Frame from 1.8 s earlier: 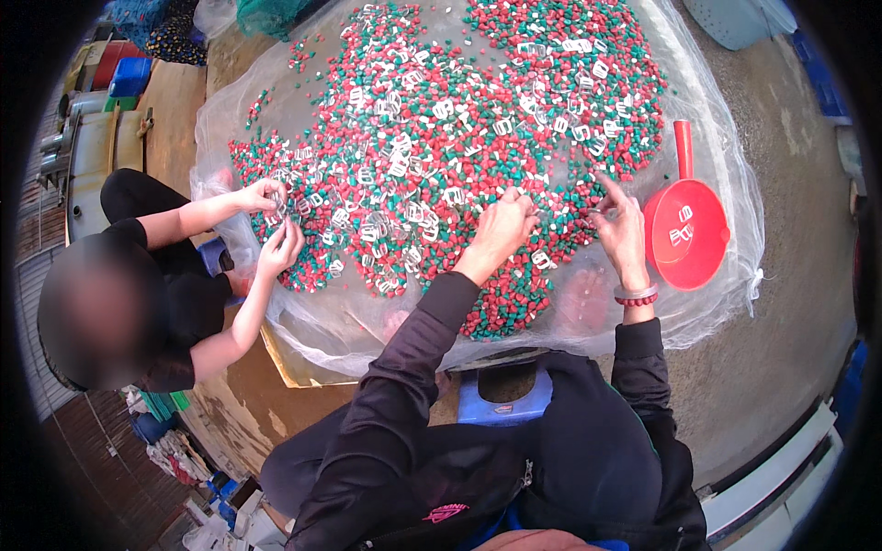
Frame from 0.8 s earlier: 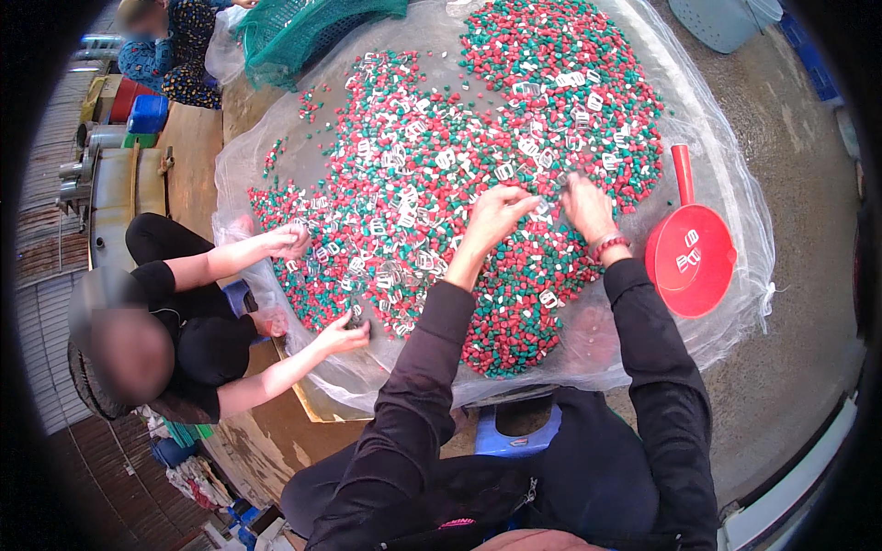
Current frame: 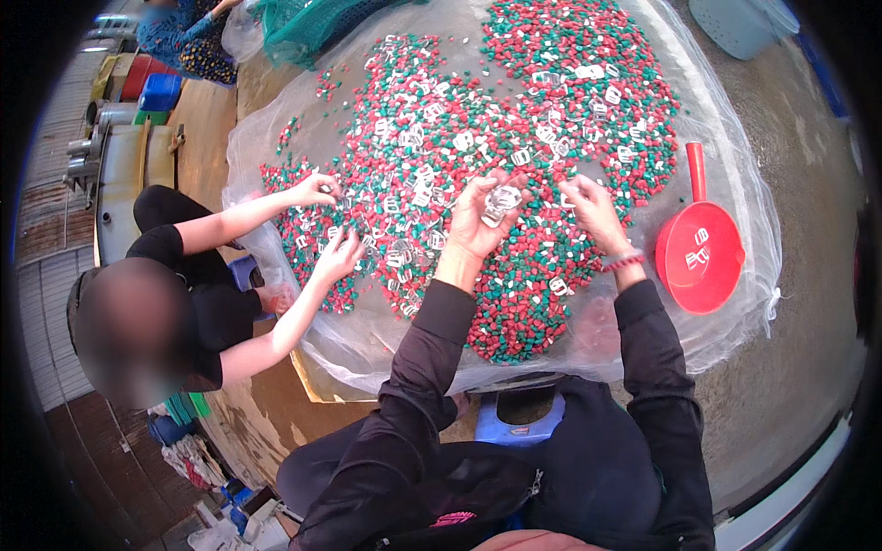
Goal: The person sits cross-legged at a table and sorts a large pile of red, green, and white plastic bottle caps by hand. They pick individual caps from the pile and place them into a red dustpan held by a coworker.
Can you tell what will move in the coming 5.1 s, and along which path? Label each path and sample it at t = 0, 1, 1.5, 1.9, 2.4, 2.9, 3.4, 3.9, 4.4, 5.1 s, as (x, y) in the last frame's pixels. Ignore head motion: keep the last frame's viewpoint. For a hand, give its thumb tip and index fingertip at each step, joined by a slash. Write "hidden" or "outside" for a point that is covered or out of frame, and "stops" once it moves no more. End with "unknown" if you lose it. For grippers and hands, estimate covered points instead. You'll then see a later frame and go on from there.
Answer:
handful of silver metal buckles: (500, 204) (515, 196) (564, 241) (599, 276) (744, 282) (717, 270) (691, 260) (691, 260) (691, 260) hidden
left hand: (489, 173)/(503, 171) (529, 173)/(530, 169) (581, 195)/(575, 183) (613, 282)/(616, 256) (583, 215)/(587, 203) (553, 305)/(545, 308) (527, 265)/(525, 268) (531, 223)/(526, 206) (501, 198)/(491, 191) (461, 134)/(452, 110)
right hand: (568, 188)/(571, 195) (598, 262)/(600, 258) (616, 256)/(579, 247) (611, 240)/(586, 231) (765, 264)/(749, 251) (682, 206)/(682, 183) (531, 176)/(528, 145) (544, 197)/(523, 201) (493, 231)/(492, 206) (475, 149)/(468, 124)

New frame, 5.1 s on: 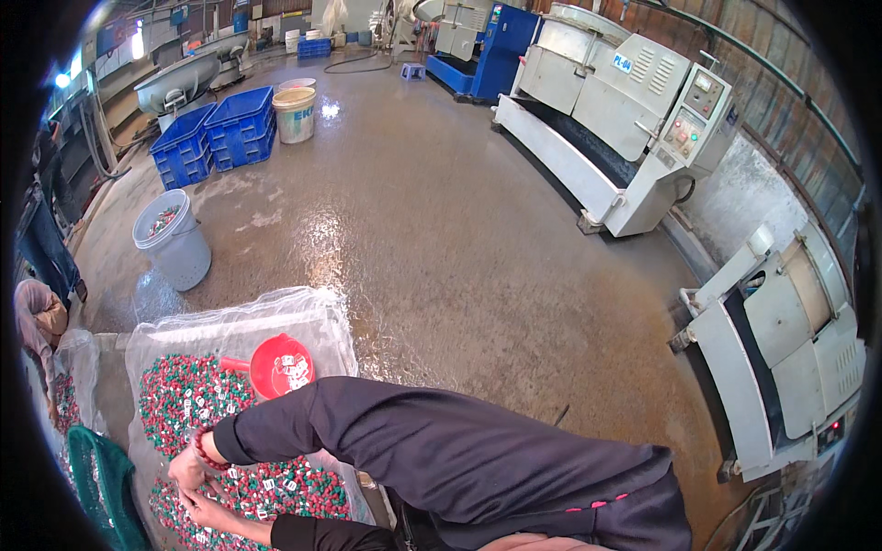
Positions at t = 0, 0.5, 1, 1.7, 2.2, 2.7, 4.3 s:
left hand: (180, 486)/(176, 486) (203, 515)/(182, 511) (191, 526)/(180, 524) (165, 487)/(155, 478) outside outside (284, 507)/(284, 506)
right hand: (199, 488)/(191, 486) (182, 474)/(188, 474) (171, 455)/(183, 461) (215, 500)/(199, 493) (202, 493)/(203, 491) (180, 483)/(177, 482) (280, 476)/(275, 473)

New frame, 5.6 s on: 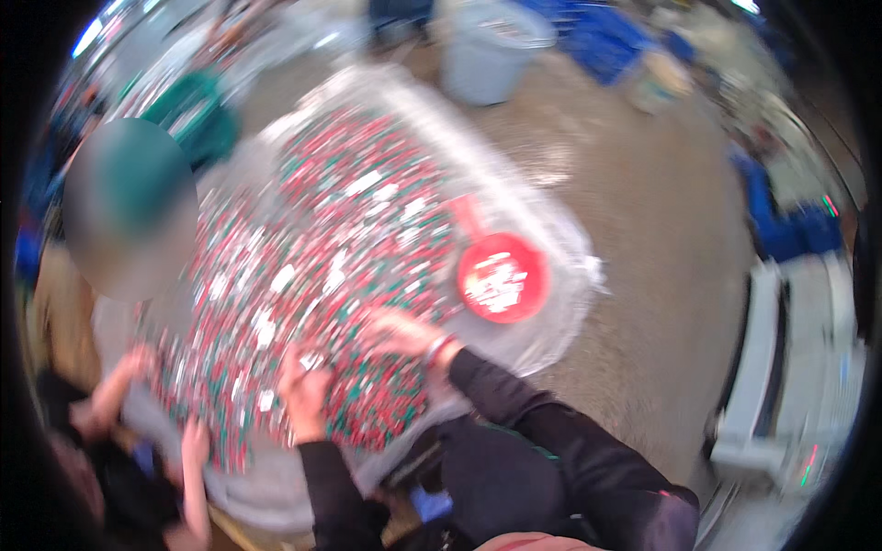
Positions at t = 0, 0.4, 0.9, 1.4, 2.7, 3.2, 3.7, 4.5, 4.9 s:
handful of silver metal buckles: hidden hidden hidden hidden (257, 387) hidden hidden (410, 247) (471, 254)
left hand: (299, 364)/(301, 339) (307, 344)/(298, 327) (317, 359)/(314, 366) (306, 365)/(302, 346) (249, 364)/(259, 369) (308, 373)/(292, 370) (308, 372)/(300, 361) (368, 189)/(389, 177) (580, 255)/(567, 211)
right hand: (372, 345)/(367, 338) (351, 318)/(344, 324) (353, 279)/(348, 271) (356, 324)/(359, 308) (316, 365)/(316, 361) (322, 362)/(321, 357) (349, 359)/(336, 350) (498, 232)/(446, 243) (514, 206)/(456, 213)

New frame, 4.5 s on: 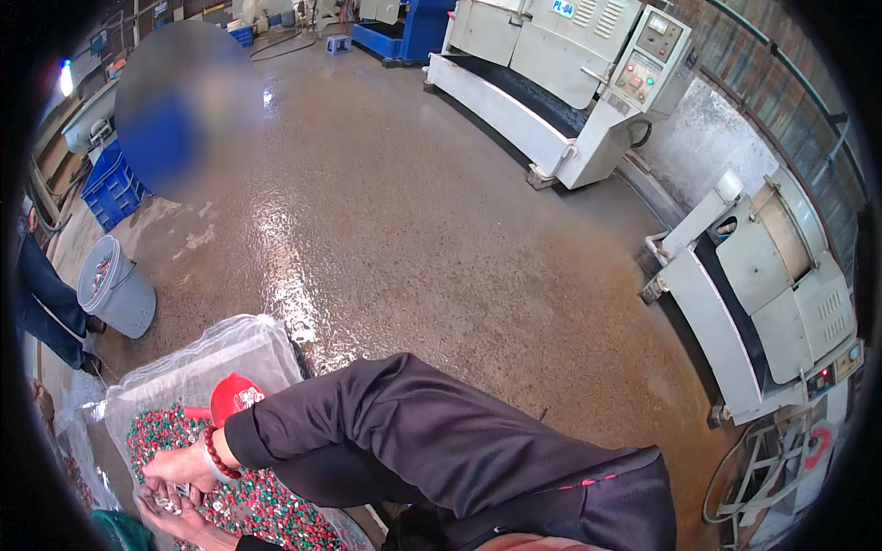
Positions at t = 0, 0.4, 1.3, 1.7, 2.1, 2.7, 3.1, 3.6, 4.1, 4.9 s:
handful of silver metal buckles: (168, 497) (193, 451) (238, 381) hidden hidden hidden hidden hidden hidden hidden
left hand: (147, 495)/(144, 478) (154, 446)/(140, 433) outside outside outside outside outside outside (299, 534)/(300, 540) outside
right hand: (148, 474)/(157, 492) (154, 432)/(157, 462) (241, 387)/(239, 385) (230, 481)/(223, 484) (297, 534)/(294, 538) (210, 490)/(204, 488) (216, 353)/(210, 344) (220, 364)/(220, 362) (193, 452)/(186, 458) (276, 532)/(260, 527)

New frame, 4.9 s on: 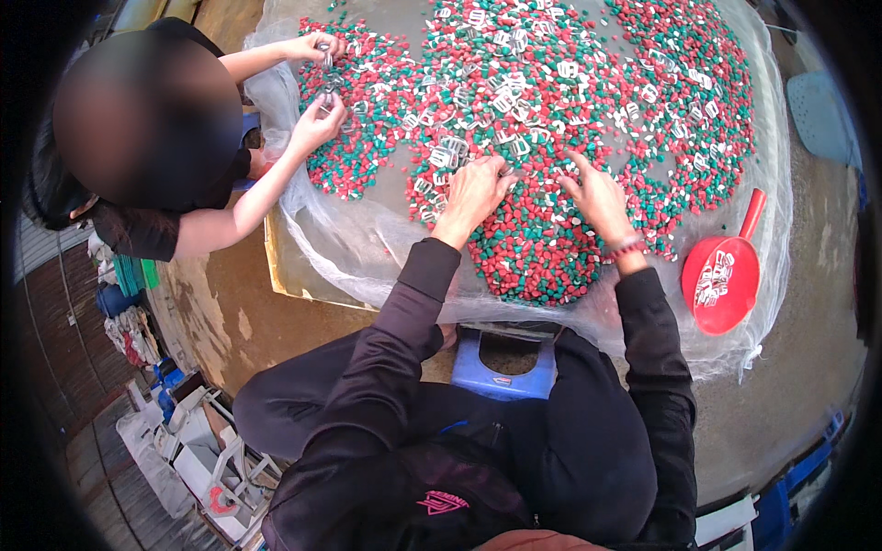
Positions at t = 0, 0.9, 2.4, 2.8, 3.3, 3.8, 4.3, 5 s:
left hand: (513, 178)/(501, 172) (516, 186)/(498, 181) (523, 153)/(532, 158) (546, 178)/(534, 168) (511, 139)/(527, 136) (538, 166)/(532, 157) (525, 128)/(527, 104) (525, 121)/(524, 124)
right hand: (562, 182)/(575, 154) (531, 164)/(525, 147) (606, 182)/(595, 178) (561, 189)/(567, 176) (615, 185)/(604, 190) (595, 144)/(591, 136) (572, 188)/(571, 176) (582, 183)/(580, 178)

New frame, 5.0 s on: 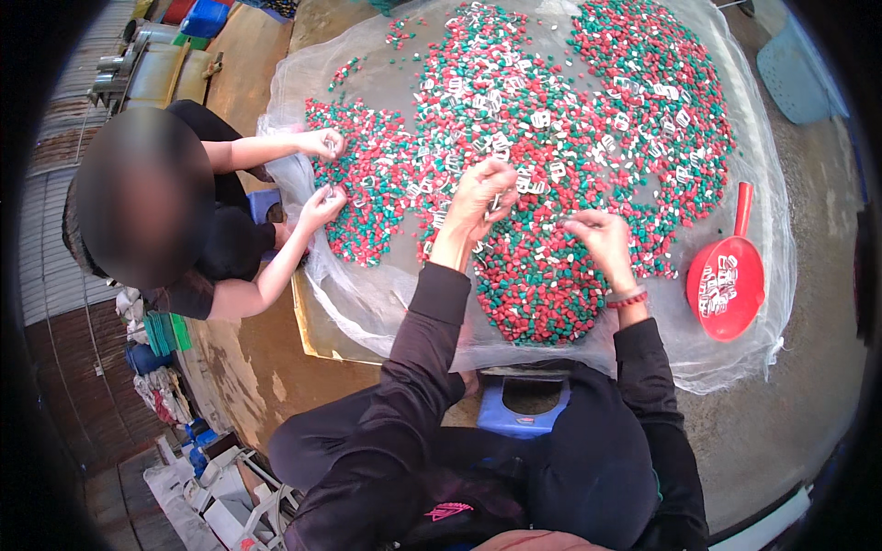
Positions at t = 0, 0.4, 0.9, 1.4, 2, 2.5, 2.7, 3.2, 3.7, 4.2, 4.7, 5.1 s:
handful of silver metal buckles: hidden (614, 226) (595, 238) (739, 299) hidden hidden hidden hidden hidden hidden hidden hidden
handful of silver metal buckles: hidden hidden hidden hidden (578, 239) (582, 225) (584, 219) (589, 204) (597, 216) (605, 228) (640, 244) (619, 251)
left hand: (505, 178)/(506, 180) (532, 174)/(525, 171) (588, 230)/(592, 206) (526, 184)/(527, 168) (562, 224)/(563, 200) (526, 233)/(525, 224) (511, 225)/(514, 218) (479, 210)/(488, 227) (508, 245)/(499, 242) (517, 200)/(528, 211) (555, 193)/(549, 191) (554, 208)/(545, 206)
right hand: (571, 223)/(570, 219) (626, 204)/(611, 214) (604, 214)/(589, 210) (758, 285)/(751, 277) (584, 204)/(560, 201) (573, 172)/(563, 146) (570, 225)/(559, 214) (586, 179)/(574, 175) (565, 207)/(559, 187) (601, 214)/(598, 211) (650, 237)/(631, 194) (623, 229)/(605, 213)

